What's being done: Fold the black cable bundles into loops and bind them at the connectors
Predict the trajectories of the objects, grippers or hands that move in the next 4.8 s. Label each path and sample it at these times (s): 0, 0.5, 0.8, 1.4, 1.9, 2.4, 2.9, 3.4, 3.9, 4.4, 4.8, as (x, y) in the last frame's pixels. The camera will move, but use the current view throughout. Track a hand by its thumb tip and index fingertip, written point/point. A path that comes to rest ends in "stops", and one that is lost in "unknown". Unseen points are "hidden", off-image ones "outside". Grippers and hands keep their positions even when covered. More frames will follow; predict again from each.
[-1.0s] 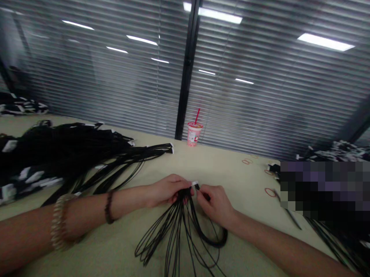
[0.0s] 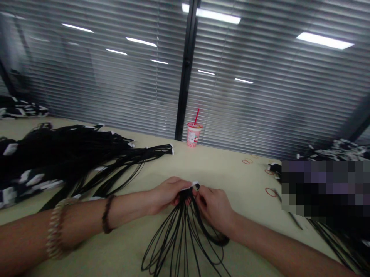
black cable bundle with white connectors: (185, 218) (185, 217) (185, 217) (184, 217) (184, 218) (183, 218) (180, 217) (180, 216) (181, 211) (182, 216) (183, 218)
left hand: (194, 183)/(195, 196) (194, 184)/(196, 196) (193, 183)/(195, 196) (194, 184)/(194, 196) (193, 185)/(193, 197) (194, 187)/(192, 199) (193, 182)/(193, 195) (192, 180)/(192, 193) (188, 172)/(192, 183) (193, 179)/(194, 192) (194, 183)/(195, 198)
right hand: (198, 195)/(197, 196) (198, 195)/(199, 198) (198, 195)/(199, 198) (198, 197)/(198, 198) (196, 196)/(198, 198) (196, 197)/(196, 198) (225, 204)/(225, 192) (197, 239)/(202, 234) (199, 214)/(203, 214) (205, 210)/(197, 207) (265, 136)/(259, 136)

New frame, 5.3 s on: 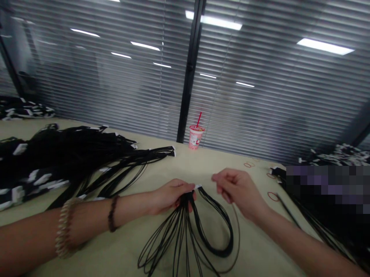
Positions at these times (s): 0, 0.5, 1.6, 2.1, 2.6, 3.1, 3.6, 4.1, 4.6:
left hand: (196, 184)/(196, 199) (196, 184)/(195, 197) (196, 184)/(196, 198) (197, 185)/(195, 199) (200, 192)/(196, 208) (194, 184)/(196, 198) (195, 180)/(197, 193) (196, 184)/(198, 196) (197, 187)/(200, 197)
right hand: (217, 174)/(217, 180) (202, 195)/(203, 199) (201, 201)/(203, 206) (202, 201)/(204, 205) (202, 201)/(201, 205) (209, 194)/(217, 194) (201, 219)/(197, 217) (200, 217)/(197, 217) (194, 204)/(196, 219)

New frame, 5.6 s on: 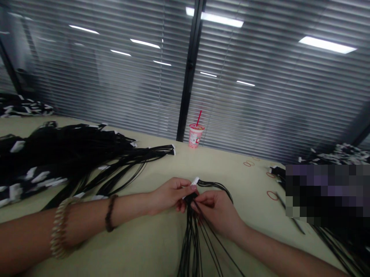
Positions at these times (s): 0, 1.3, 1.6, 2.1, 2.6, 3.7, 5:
black cable bundle with white connectors: (192, 219) (192, 221) (186, 219) (185, 218) (184, 219) (184, 221) (183, 223)
right hand: (192, 204)/(191, 211) (207, 215)/(202, 213) (242, 189)/(239, 197) (293, 131)/(288, 130) (202, 200)/(204, 210) (202, 202)/(202, 208) (200, 201)/(200, 207)

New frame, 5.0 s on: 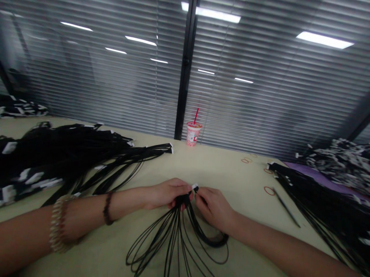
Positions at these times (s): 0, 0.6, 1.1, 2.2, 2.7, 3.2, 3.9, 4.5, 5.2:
right hand: (197, 198)/(197, 204) (196, 197)/(197, 203) (196, 197)/(197, 203) (198, 217)/(198, 219) (197, 218)/(187, 215) (279, 129)/(272, 128) (196, 193)/(196, 201) (196, 194)/(194, 203) (196, 192)/(193, 201)

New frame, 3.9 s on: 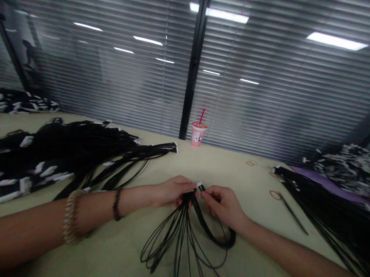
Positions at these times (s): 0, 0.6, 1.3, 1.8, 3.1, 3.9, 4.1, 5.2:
left hand: (199, 183)/(199, 197) (198, 185)/(198, 199) (200, 186)/(197, 199) (202, 190)/(195, 203) (197, 178)/(199, 189) (198, 179)/(200, 191) (199, 180)/(202, 192) (200, 183)/(201, 194)
right hand: (202, 193)/(201, 201) (201, 194)/(199, 203) (201, 192)/(198, 201) (202, 196)/(201, 199) (206, 210)/(211, 206) (200, 220)/(196, 214) (199, 214)/(195, 213) (197, 207)/(201, 221)

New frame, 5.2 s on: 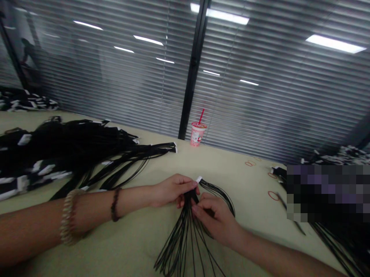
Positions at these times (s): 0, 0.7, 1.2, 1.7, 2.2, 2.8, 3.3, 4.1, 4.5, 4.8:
left hand: (198, 183)/(200, 194) (198, 185)/(199, 198) (199, 184)/(198, 200) (196, 183)/(195, 196) (196, 182)/(195, 196) (197, 183)/(195, 197) (197, 182)/(196, 196) (198, 184)/(195, 199) (197, 184)/(195, 199) (200, 189)/(194, 203)
right hand: (195, 207)/(199, 221) (267, 158)/(259, 157) (250, 155)/(245, 155) (207, 206)/(209, 211) (206, 205)/(209, 211) (207, 205)/(209, 211) (207, 204)/(209, 210) (200, 199)/(200, 203) stops

